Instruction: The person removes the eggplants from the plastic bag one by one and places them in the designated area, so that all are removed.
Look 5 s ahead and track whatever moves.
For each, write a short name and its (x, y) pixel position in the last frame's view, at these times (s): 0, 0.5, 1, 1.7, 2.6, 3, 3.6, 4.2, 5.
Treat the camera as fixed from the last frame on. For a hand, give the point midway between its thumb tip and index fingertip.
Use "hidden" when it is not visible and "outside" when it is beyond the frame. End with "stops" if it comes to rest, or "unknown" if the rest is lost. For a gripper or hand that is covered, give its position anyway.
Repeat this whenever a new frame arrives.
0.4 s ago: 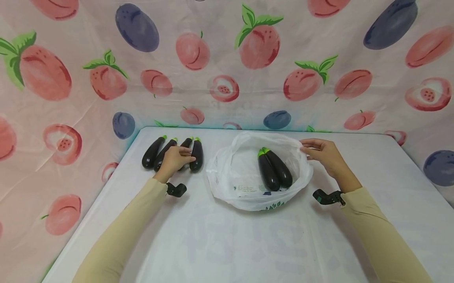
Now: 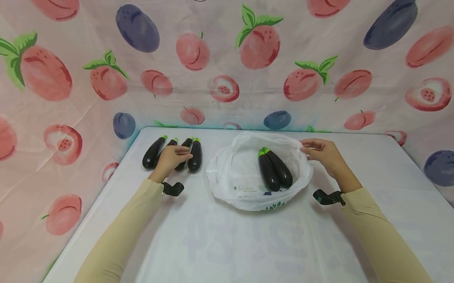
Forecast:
left hand: (192, 152) (198, 147) (214, 145) (238, 144) (256, 155) (257, 158) (258, 160) (260, 162) (262, 164)

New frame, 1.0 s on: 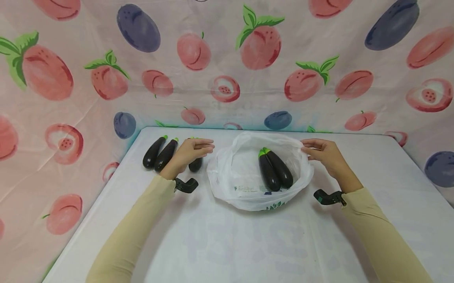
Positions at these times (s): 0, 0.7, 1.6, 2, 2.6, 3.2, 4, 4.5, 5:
left hand: (214, 145) (239, 144) (257, 156) (257, 158) (259, 160) (260, 163) (262, 165) (264, 164) (266, 165)

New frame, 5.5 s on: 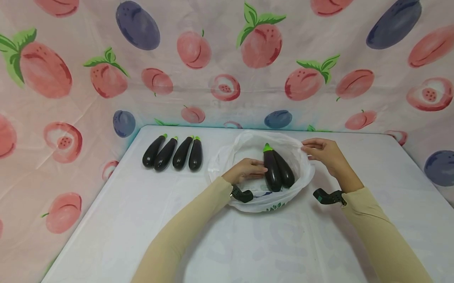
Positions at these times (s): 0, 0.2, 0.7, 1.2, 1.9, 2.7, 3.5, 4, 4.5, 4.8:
dark purple eggplant: (272, 169) (272, 168) (273, 168) (271, 167) (262, 168) (244, 164) (222, 162) (202, 166) (181, 168) (168, 169)
left hand: (267, 167) (269, 167) (270, 167) (269, 165) (259, 166) (241, 163) (219, 162) (199, 165) (178, 168) (165, 170)

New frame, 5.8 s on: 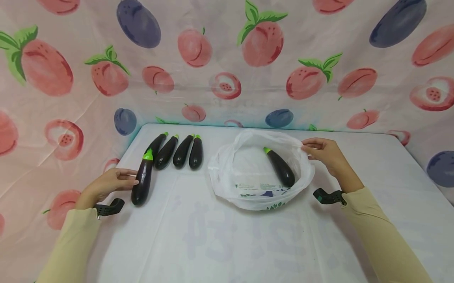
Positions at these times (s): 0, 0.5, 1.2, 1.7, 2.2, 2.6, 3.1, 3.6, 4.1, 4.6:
dark purple eggplant: (143, 179) (143, 182) (145, 180) (145, 179) (146, 181) (145, 185) stops
left hand: (141, 179) (139, 181) (143, 178) (143, 177) (144, 178) (141, 183) (142, 184) (141, 179) (143, 166) (174, 154)

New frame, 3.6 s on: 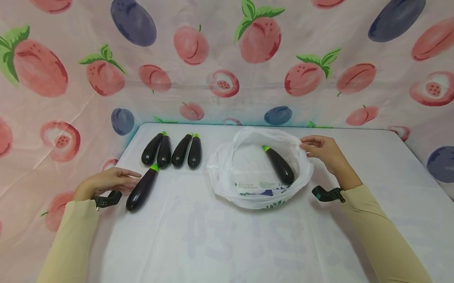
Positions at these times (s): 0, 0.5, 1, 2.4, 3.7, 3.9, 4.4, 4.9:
left hand: (140, 180) (141, 166) (172, 154) (258, 155) (282, 165) (282, 165) (285, 164) (287, 164)

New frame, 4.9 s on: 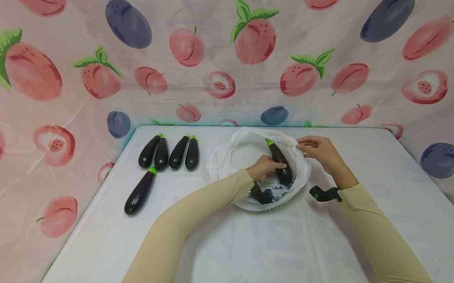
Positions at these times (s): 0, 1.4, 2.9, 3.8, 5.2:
dark purple eggplant: (281, 163) (264, 163) (206, 163) (184, 180) (177, 191)
left hand: (284, 164) (262, 163) (205, 164) (184, 179) (177, 188)

